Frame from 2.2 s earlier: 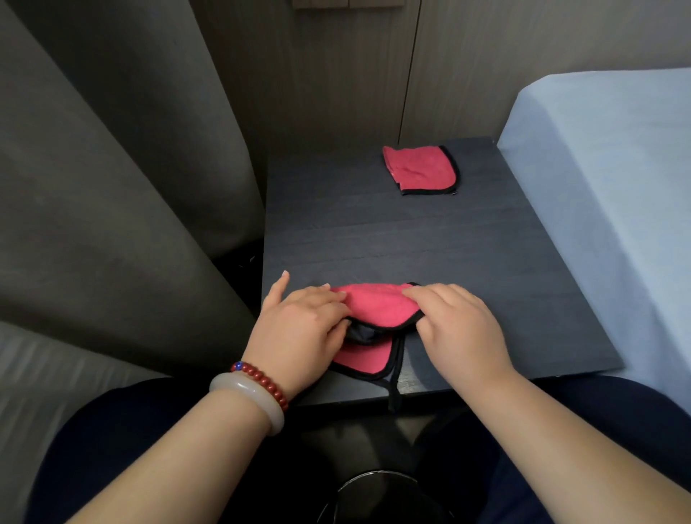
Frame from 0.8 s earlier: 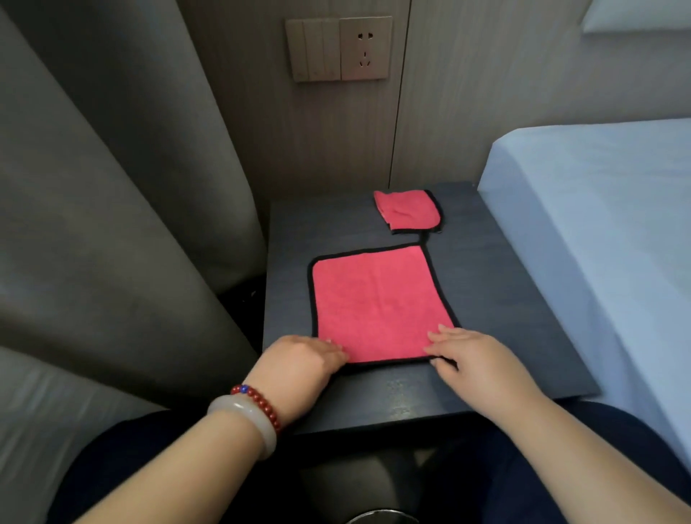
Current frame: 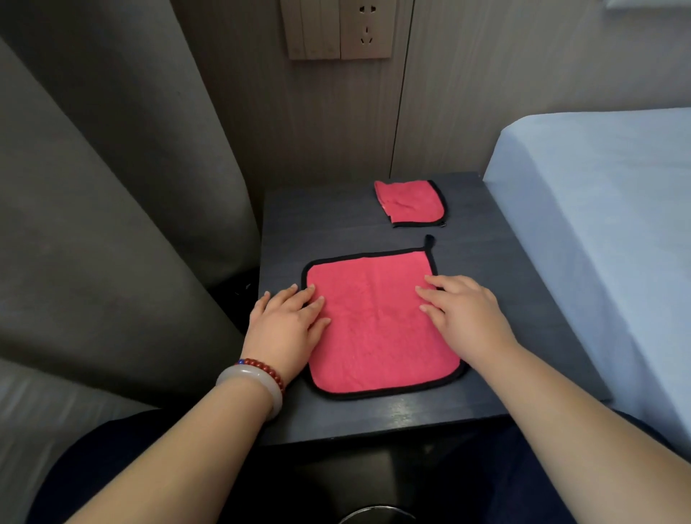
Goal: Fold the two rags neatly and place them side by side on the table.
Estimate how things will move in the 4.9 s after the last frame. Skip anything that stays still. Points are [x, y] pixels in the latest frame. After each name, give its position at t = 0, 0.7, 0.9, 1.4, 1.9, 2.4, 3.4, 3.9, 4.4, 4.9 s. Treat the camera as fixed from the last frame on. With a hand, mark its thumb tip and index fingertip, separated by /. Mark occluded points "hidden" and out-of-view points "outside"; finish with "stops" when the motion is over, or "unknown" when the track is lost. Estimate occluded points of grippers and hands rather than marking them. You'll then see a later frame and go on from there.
pink rag with black trim: [378, 322] [380, 227] [377, 241] [378, 319] [381, 319] [380, 309] [375, 326] [399, 324] [402, 316] [408, 298]
left hand: [326, 317]/[322, 303] [304, 213]/[308, 207] [299, 249]/[305, 245] [368, 314]/[356, 278] [325, 299]/[325, 289] [343, 283]/[340, 251] [357, 337]/[347, 294] [375, 394]/[371, 357] [360, 383]/[373, 360] [378, 274]/[384, 269]
right hand: [425, 308]/[419, 294] [464, 209]/[456, 206] [460, 246]/[451, 235] [387, 312]/[385, 276] [433, 299]/[429, 285] [412, 279]/[410, 254] [382, 311]/[380, 275] [405, 360]/[377, 320] [423, 374]/[417, 366] [440, 283]/[445, 278]

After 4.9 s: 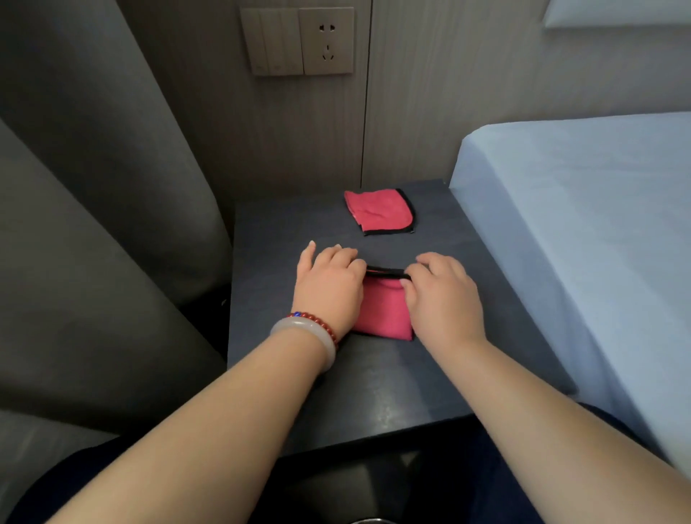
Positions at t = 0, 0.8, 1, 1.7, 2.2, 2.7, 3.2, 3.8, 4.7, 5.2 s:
pink rag with black trim: [380, 304] [381, 294] [381, 291] [302, 278] [282, 234] [279, 224] stops
pink rag with black trim: [380, 211] [380, 211] [380, 211] [380, 211] [381, 208] [357, 208] [345, 217] [341, 215] [382, 201] [333, 217]
left hand: [350, 282]/[355, 276] [374, 292]/[363, 257] [394, 282]/[388, 247] [337, 270]/[325, 241] [315, 230]/[305, 208] [310, 219]/[299, 199] [308, 219]/[300, 199] [310, 221]/[302, 199] [310, 221]/[302, 199] [305, 215]/[297, 195]
right hand: [410, 287]/[414, 282] [392, 291]/[405, 258] [403, 287]/[415, 254] [369, 298]/[373, 267] [358, 221]/[366, 196] [347, 219]/[340, 213] [327, 212]/[327, 194] [313, 215]/[316, 194] [356, 197]/[369, 179] [314, 214]/[317, 190]

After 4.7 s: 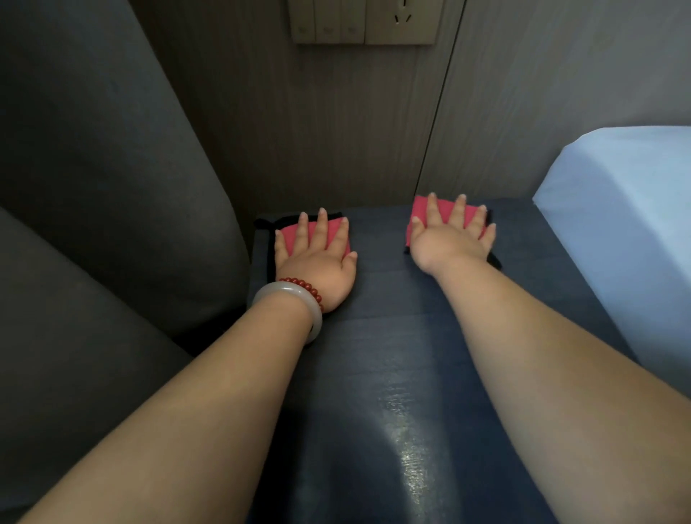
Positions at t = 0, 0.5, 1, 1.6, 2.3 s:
pink rag with black trim: [449, 226] [384, 244] [394, 244] [383, 244] [387, 242]
left hand: [353, 248]/[343, 216] [348, 241]/[338, 211] [362, 247]/[351, 211] [370, 241]/[364, 211] [368, 241]/[368, 206]
right hand: [416, 218]/[434, 193] [359, 240]/[365, 206] [382, 230]/[394, 200] [375, 236]/[382, 204] [376, 235]/[378, 202]

